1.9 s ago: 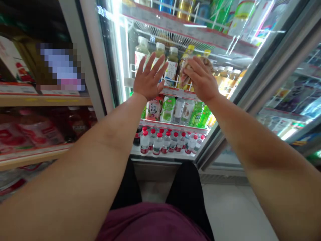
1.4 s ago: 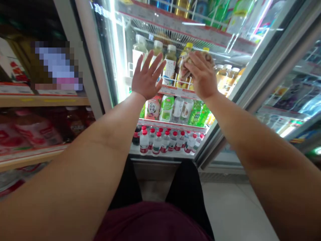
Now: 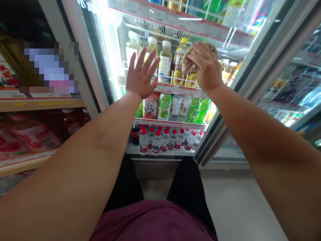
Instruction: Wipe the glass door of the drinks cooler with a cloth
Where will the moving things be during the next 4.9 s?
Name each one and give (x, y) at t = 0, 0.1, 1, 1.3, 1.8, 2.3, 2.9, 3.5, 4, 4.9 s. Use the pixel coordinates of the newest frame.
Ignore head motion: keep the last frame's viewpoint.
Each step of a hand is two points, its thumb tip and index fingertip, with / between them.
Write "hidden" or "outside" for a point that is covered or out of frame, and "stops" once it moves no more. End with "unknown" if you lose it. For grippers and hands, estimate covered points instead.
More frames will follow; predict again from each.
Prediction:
crumpled beige cloth: (198, 57) (199, 57) (204, 64) (205, 62) (207, 66) (204, 61) (197, 61) (190, 57) (191, 58) (193, 59)
left hand: (159, 80)/(162, 58) (158, 80)/(161, 58) (162, 87)/(160, 58) (160, 82)/(159, 57) (160, 82)/(161, 58) (159, 81)/(162, 59) (157, 81)/(161, 58) (157, 81)/(161, 58) (156, 81)/(161, 58) (159, 81)/(162, 58)
right hand: (191, 63)/(182, 60) (192, 61)/(183, 58) (197, 65)/(187, 62) (200, 63)/(192, 60) (202, 67)/(193, 63) (201, 64)/(193, 59) (194, 62)/(186, 55) (182, 61)/(177, 56) unknown

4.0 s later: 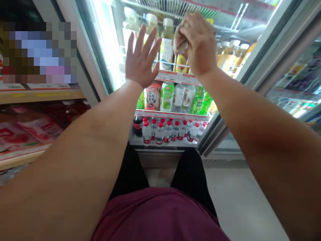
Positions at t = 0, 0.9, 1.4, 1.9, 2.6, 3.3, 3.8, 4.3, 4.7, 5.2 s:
crumpled beige cloth: (196, 36) (199, 38) (202, 37) (206, 46) (212, 44) (214, 46) (214, 52) (214, 53) (215, 51) (211, 38)

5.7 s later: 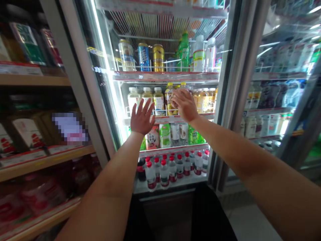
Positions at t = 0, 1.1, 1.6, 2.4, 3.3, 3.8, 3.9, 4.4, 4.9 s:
crumpled beige cloth: (181, 98) (174, 109) (178, 98) (184, 96) (187, 102) (191, 101) (191, 100) (196, 98) (197, 99)
right hand: (175, 99)/(169, 99) (168, 118)/(162, 113) (172, 105)/(165, 98) (176, 99)/(171, 95) (181, 104)/(175, 100) (186, 103)/(179, 97) (186, 103)/(179, 97) (190, 100)/(183, 94) (194, 100)/(186, 93)

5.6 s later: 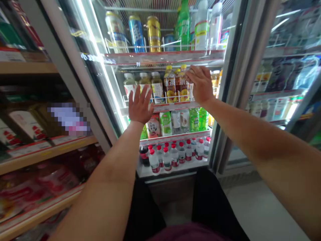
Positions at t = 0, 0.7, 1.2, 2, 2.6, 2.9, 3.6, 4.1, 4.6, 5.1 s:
crumpled beige cloth: (197, 76) (190, 78) (182, 78) (173, 82) (175, 81) (174, 82) (173, 85) (178, 79) (182, 79) (191, 67)
right hand: (191, 79)/(184, 73) (182, 81)/(176, 73) (173, 84)/(167, 75) (166, 89)/(159, 81) (168, 86)/(161, 81) (167, 86)/(161, 80) (166, 90)/(159, 81) (169, 85)/(163, 80) (176, 83)/(169, 77) (185, 72)/(180, 61)

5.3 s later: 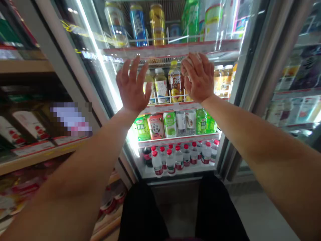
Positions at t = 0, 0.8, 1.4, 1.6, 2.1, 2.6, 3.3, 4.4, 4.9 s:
crumpled beige cloth: (195, 68) (191, 57) (189, 60) (189, 60) (201, 52) (194, 60) (187, 71) (192, 66) (191, 67)
left hand: (150, 85)/(147, 67) (149, 76)/(149, 56) (152, 77)/(149, 56) (150, 76)/(148, 55) (150, 79)/(149, 55) stops
right hand: (185, 80)/(180, 63) (183, 65)/(179, 49) (182, 71)/(176, 55) (182, 71)/(178, 53) (194, 62)/(196, 43) (186, 73)/(182, 54) (179, 83)/(171, 66) (183, 76)/(178, 60) (182, 77)/(178, 61)

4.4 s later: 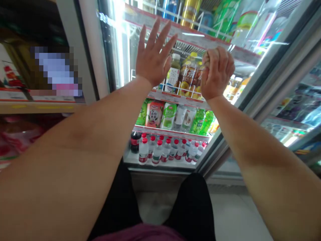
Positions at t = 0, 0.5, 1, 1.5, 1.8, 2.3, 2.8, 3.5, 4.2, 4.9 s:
crumpled beige cloth: (216, 62) (215, 63) (217, 62) (206, 67) (218, 62) (224, 60) (224, 60) (219, 62) (195, 56) (169, 62)
left hand: (170, 62)/(181, 35) (169, 62)/(179, 35) (171, 62)/(181, 35) (169, 61)/(178, 36) (171, 63)/(180, 37) (170, 62)/(178, 36) (169, 62)/(180, 37) (168, 62)/(177, 36) (174, 65)/(179, 37) (174, 71)/(173, 63)
right hand: (204, 70)/(205, 51) (203, 70)/(204, 52) (205, 69)/(206, 52) (196, 77)/(195, 59) (205, 70)/(206, 52) (215, 65)/(217, 47) (213, 66)/(214, 48) (209, 66)/(210, 50) (192, 61)/(192, 34) (202, 74)/(207, 52)

